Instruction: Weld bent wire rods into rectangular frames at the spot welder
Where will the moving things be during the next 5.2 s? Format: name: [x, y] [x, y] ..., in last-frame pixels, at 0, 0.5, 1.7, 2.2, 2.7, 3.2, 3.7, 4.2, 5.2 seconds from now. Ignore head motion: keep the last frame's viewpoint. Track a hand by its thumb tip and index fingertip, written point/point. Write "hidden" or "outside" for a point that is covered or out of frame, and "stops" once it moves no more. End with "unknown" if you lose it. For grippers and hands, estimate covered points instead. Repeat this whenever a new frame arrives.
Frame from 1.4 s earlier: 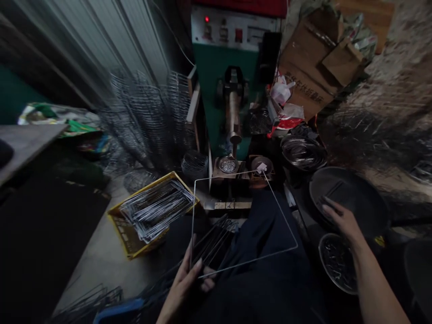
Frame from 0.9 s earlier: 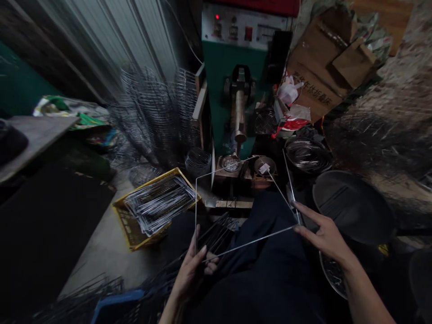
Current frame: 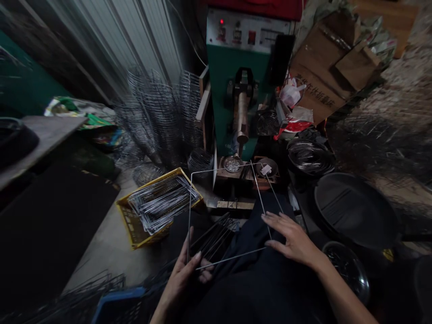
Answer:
rectangular wire frame: [236, 213] [242, 214] [248, 207] [246, 206] [246, 204] [246, 199] [245, 183] [234, 140] [235, 135]
straight wire rod: [261, 200] [244, 206] [248, 200] [248, 199] [248, 201] [248, 196] [245, 179] [231, 138] [233, 133]
left hand: [202, 251]/[189, 235] [208, 251]/[196, 233] [212, 245]/[201, 224] [211, 243]/[200, 223] [212, 243]/[201, 221] [218, 245]/[202, 222] [217, 219]/[204, 200] [209, 160]/[200, 152] [210, 157]/[201, 148]
right hand: [269, 244]/[261, 218] [254, 253]/[245, 225] [257, 255]/[248, 227] [257, 252]/[247, 225] [257, 252]/[247, 223] [257, 249]/[248, 223] [250, 223]/[246, 202] [246, 160]/[248, 151] [254, 153]/[258, 146]

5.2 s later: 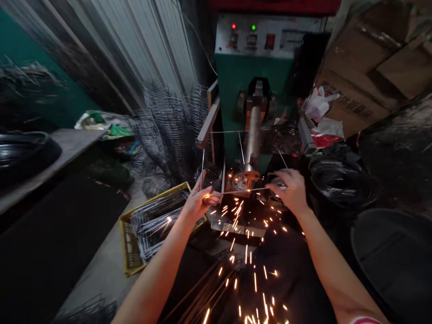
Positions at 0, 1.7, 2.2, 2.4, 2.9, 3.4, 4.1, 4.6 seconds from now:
rectangular wire frame: [244, 161] [279, 247] [280, 219] [274, 210] [258, 211] [252, 213] [244, 208] [245, 199]
short wire piece: hidden hidden hidden hidden [350, 308] [273, 233] [247, 210] [247, 202]
left hand: [212, 189]/[204, 174] [257, 228]/[254, 232] [255, 231]/[255, 241] [244, 227]/[242, 237] [233, 223]/[230, 228] [231, 226]/[226, 232] [219, 233]/[214, 246] [220, 226]/[216, 238]

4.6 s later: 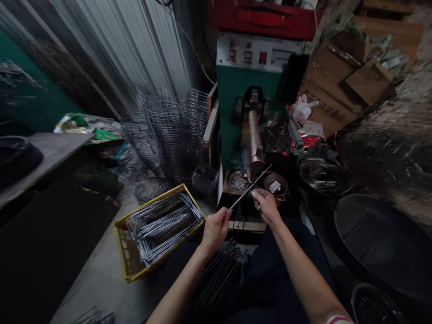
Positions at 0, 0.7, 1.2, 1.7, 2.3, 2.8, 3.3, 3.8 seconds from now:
rectangular wire frame: [250, 188] [248, 184] [249, 184] [252, 179] [243, 204] [109, 224] hidden hidden
short wire piece: [251, 191] [252, 185] [251, 185] [256, 180] hidden hidden hidden hidden
left hand: [230, 212]/[227, 223] [231, 207]/[228, 217] [234, 206]/[231, 217] [237, 196]/[235, 206] [226, 215]/[222, 218] [111, 236]/[126, 236] unknown
right hand: [252, 192]/[253, 196] [252, 187]/[253, 192] [253, 187]/[255, 192] [256, 180]/[258, 185] [266, 241]/[266, 242] [265, 260]/[264, 258] [264, 258]/[263, 255] [289, 243]/[286, 239]

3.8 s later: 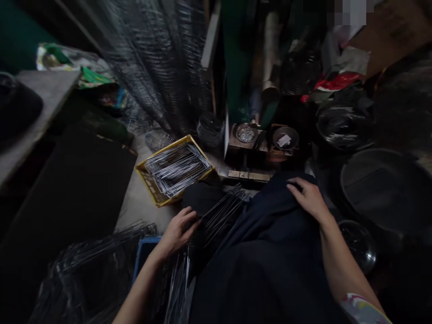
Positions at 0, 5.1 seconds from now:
left hand: [199, 219]/[197, 222] [242, 224]/[238, 204]
right hand: [291, 185]/[288, 182] [285, 239]/[283, 210]

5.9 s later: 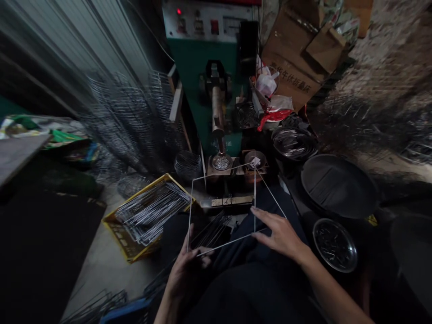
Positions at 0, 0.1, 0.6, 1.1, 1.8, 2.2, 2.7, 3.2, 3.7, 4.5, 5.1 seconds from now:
rectangular wire frame: [233, 207] [235, 209] [231, 207] [236, 207] [234, 206] [233, 210] [238, 208] [234, 208] [233, 205] [231, 200] [229, 199]
straight wire rod: [255, 198] [260, 185] [255, 194] [252, 196] [246, 198] [246, 195] [238, 196] [248, 195] [231, 201] [232, 197] [232, 195]
right hand: [256, 235]/[250, 209] [259, 230]/[254, 204] [259, 227]/[252, 205] [257, 231]/[249, 207] [254, 235]/[245, 212] [254, 235]/[246, 212] [247, 242]/[237, 218] [255, 234]/[248, 212] [246, 248]/[233, 224] [246, 246]/[234, 223] [246, 242]/[233, 221]

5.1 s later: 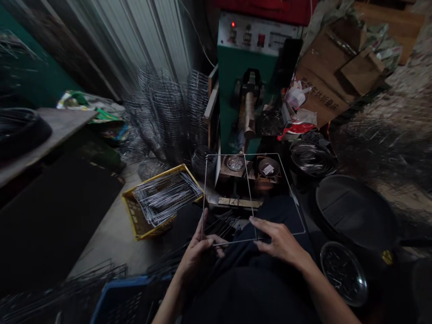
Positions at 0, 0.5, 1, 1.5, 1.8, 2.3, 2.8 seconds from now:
rectangular wire frame: [248, 198] [249, 194] [244, 159] [240, 137] [238, 134] [237, 133] [240, 144]
straight wire rod: [250, 195] [250, 193] [244, 158] [239, 135] [238, 133] [238, 132] [240, 143]
left hand: [215, 239]/[207, 212] [214, 237]/[206, 211] [219, 190]/[210, 173] [217, 160]/[213, 149] [215, 156]/[210, 145] [215, 156]/[210, 145] [214, 175]/[206, 161]
right hand: [258, 243]/[249, 219] [259, 241]/[249, 216] [250, 189]/[252, 178] [247, 161]/[255, 159] [245, 157]/[252, 155] [261, 146]/[263, 144] [278, 150]/[274, 158]

